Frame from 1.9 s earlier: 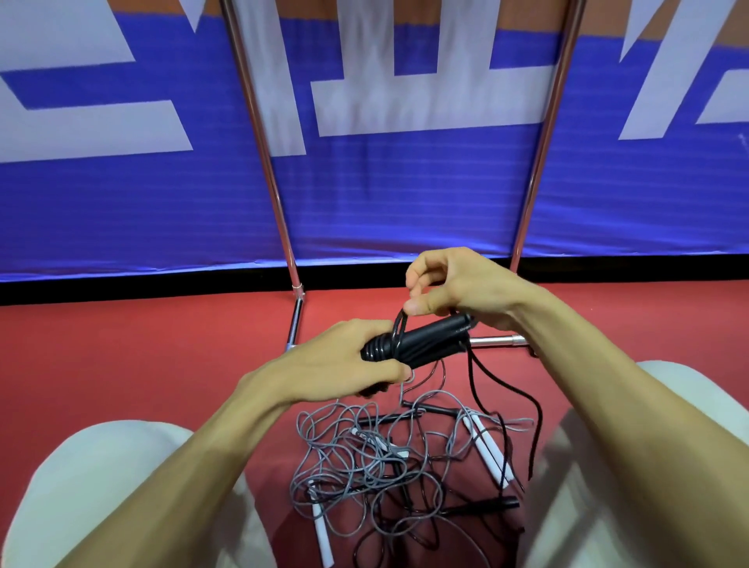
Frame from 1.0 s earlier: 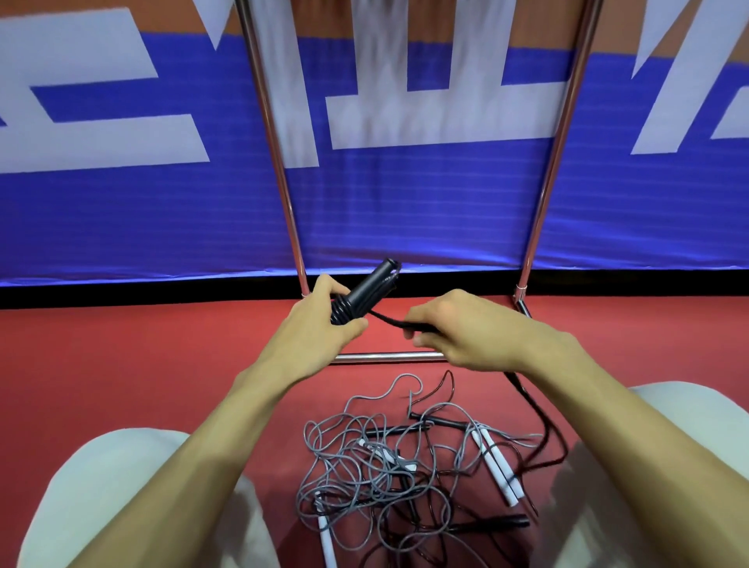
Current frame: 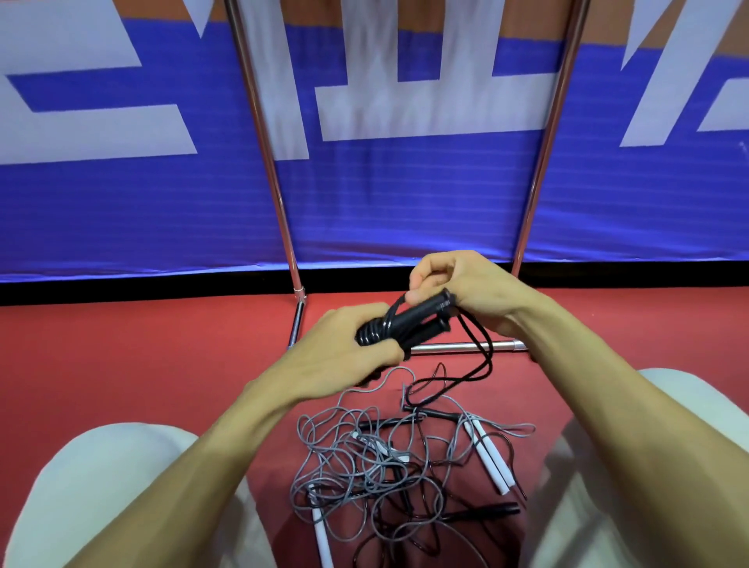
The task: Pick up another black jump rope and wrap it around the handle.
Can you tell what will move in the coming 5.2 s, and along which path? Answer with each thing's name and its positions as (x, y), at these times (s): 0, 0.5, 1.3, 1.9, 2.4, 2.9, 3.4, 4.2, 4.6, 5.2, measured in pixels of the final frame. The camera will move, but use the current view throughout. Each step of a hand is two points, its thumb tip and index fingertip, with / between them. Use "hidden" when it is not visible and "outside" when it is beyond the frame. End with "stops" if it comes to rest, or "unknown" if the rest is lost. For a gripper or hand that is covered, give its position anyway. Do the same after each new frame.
black jump rope: (398, 330) (347, 283) (396, 346) (369, 298) (333, 295) (332, 299) (395, 362) (367, 323) (359, 317) (349, 320)
left hand: (403, 357)/(397, 346) (358, 290)/(351, 283) (423, 370)/(395, 359) (388, 305)/(398, 264) (342, 309)/(328, 294) (342, 316)/(330, 296) (422, 389)/(393, 378) (381, 284)/(383, 288) (367, 269)/(374, 293) (349, 266)/(370, 288)
right hand: (406, 314)/(415, 294) (388, 304)/(424, 339) (388, 313)/(395, 303) (396, 289)/(405, 324) (421, 333)/(433, 345) (407, 325)/(404, 334) (377, 314)/(378, 315) (394, 313)/(393, 321) (391, 273)/(424, 245) (380, 282)/(355, 257)

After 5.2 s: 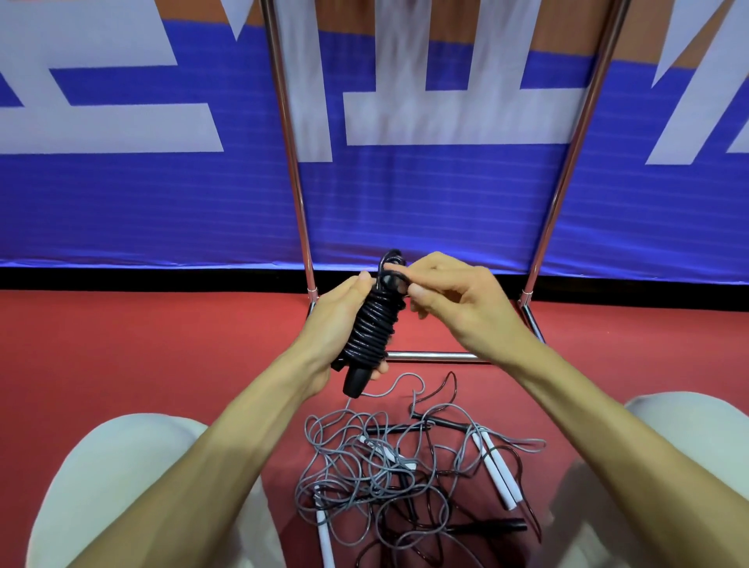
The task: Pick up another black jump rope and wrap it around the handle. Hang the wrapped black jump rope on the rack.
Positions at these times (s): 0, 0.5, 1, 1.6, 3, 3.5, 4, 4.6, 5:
black jump rope: (373, 324) (374, 324) (382, 321) (392, 311) (387, 331) (410, 330) (446, 141) outside outside
left hand: (375, 270)/(395, 293) (381, 277)/(393, 301) (372, 280)/(391, 268) (398, 288)/(409, 255) (400, 340)/(408, 322) (411, 298)/(429, 282) outside outside outside
right hand: (407, 289)/(384, 262) (416, 278)/(404, 265) (403, 270)/(403, 277) (416, 277)/(422, 270) (423, 294)/(428, 305) (429, 244)/(440, 260) outside outside outside

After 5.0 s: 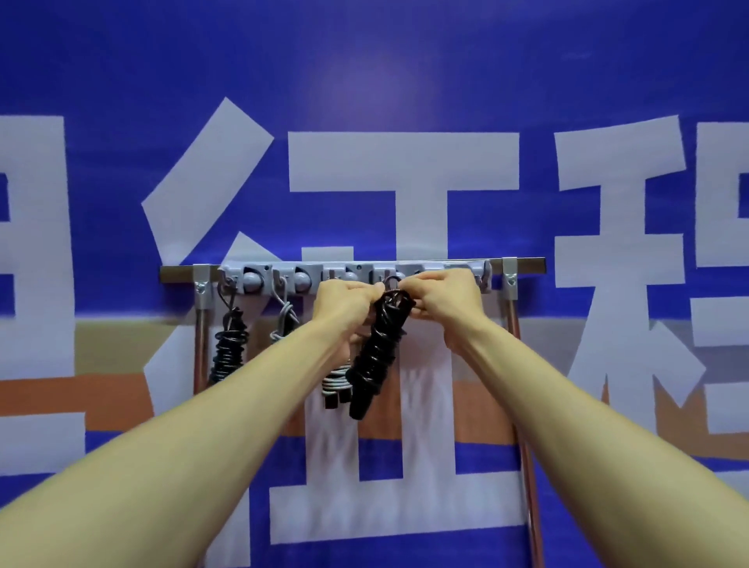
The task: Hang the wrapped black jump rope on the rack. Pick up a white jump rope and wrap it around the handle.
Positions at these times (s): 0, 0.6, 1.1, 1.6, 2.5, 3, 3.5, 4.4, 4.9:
black jump rope: (379, 349) (382, 338) (391, 333) (391, 333) hidden hidden hidden hidden hidden
left hand: (388, 288)/(390, 296) (380, 291)/(381, 289) (369, 374)/(386, 366) outside outside outside outside outside outside
right hand: (400, 291)/(396, 291) (396, 282)/(394, 283) (425, 357)/(406, 345) outside outside outside outside outside outside

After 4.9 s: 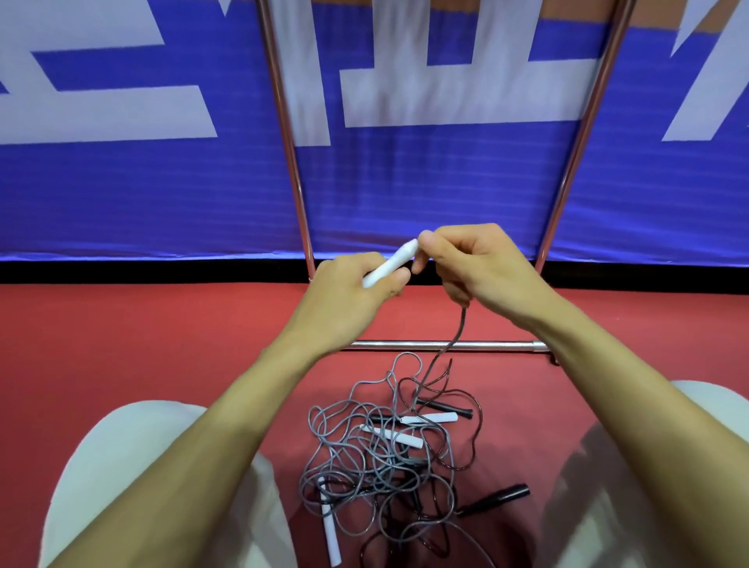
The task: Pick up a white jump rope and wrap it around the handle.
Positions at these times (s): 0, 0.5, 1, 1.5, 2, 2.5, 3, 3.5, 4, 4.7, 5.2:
white-handled jump rope with gray cord: (389, 266) (289, 260) (386, 303) (392, 304) (285, 267) (380, 319) (363, 291) (283, 262) (378, 319) (325, 279) (274, 262)
left hand: (404, 273)/(392, 298) (307, 219)/(305, 240) (401, 298)/(424, 292) (405, 263)/(420, 272) (285, 213)/(303, 209) (413, 290)/(436, 290) (378, 244)/(392, 247) (296, 212)/(313, 209) (415, 297)/(435, 305) (345, 232)/(358, 234) (280, 207)/(291, 199)
right hand: (418, 231)/(417, 272) (391, 319)/(396, 327) (470, 177)/(461, 192) (460, 215)/(445, 231) (410, 300)/(401, 307) (463, 205)/(459, 208) (460, 219)/(444, 226) (400, 292)/(389, 298) (471, 206)/(468, 207) (415, 280)/(398, 289) (435, 328)/(419, 330)

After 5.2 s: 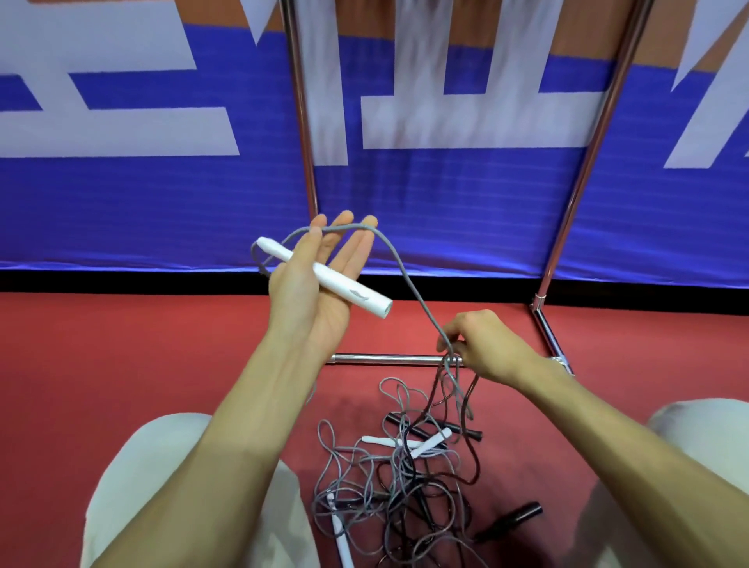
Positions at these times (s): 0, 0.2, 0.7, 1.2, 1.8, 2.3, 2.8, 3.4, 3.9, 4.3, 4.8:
white-handled jump rope with gray cord: (326, 278) (311, 272) (341, 282) (379, 317) (419, 339) (376, 302) (349, 288) (423, 327) (376, 298) (355, 294) (421, 352)
left hand: (323, 226)/(333, 219) (311, 227)/(312, 214) (342, 236)/(341, 229) (396, 275)/(399, 258) (468, 319)/(485, 331) (386, 249)/(404, 254) (344, 233)/(358, 230) (455, 310)/(470, 320) (384, 239)/(396, 238) (354, 241)/(365, 227) (458, 328)/(477, 335)
right hand: (457, 343)/(440, 345) (472, 347)/(436, 350) (417, 366)/(392, 369) (458, 293)/(447, 297) (533, 239)/(532, 246) (452, 308)/(436, 300) (451, 292)/(444, 287) (505, 239)/(505, 238) (427, 347)/(409, 339) (429, 302)/(423, 307) (493, 248)/(491, 249)

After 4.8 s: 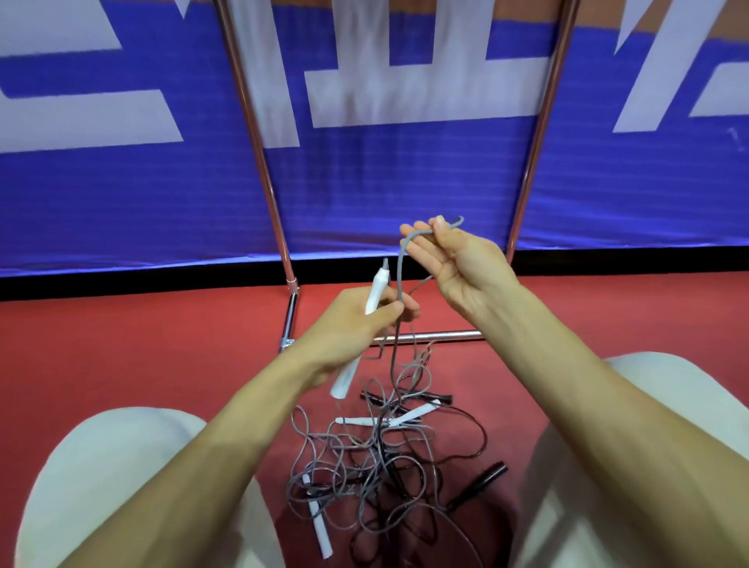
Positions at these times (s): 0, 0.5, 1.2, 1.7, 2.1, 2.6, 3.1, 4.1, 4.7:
white-handled jump rope with gray cord: (364, 330) (329, 288) (329, 312) (362, 339) (370, 327) (330, 292) (300, 286) (318, 297) (347, 311)
left hand: (400, 304)/(417, 309) (338, 233)/(351, 232) (360, 281)/(372, 268) (408, 312)/(426, 317) (411, 297)/(424, 288) (348, 237)/(357, 243) (295, 231)/(308, 229) (330, 250)/(329, 248) (377, 286)/(387, 294)
right hand: (431, 221)/(427, 222) (398, 292)/(374, 286) (388, 247)/(381, 247) (453, 208)/(455, 205) (432, 210)/(432, 207) (396, 260)/(375, 262) (396, 298)/(379, 298) (370, 268)/(367, 288) (395, 249)/(396, 264)

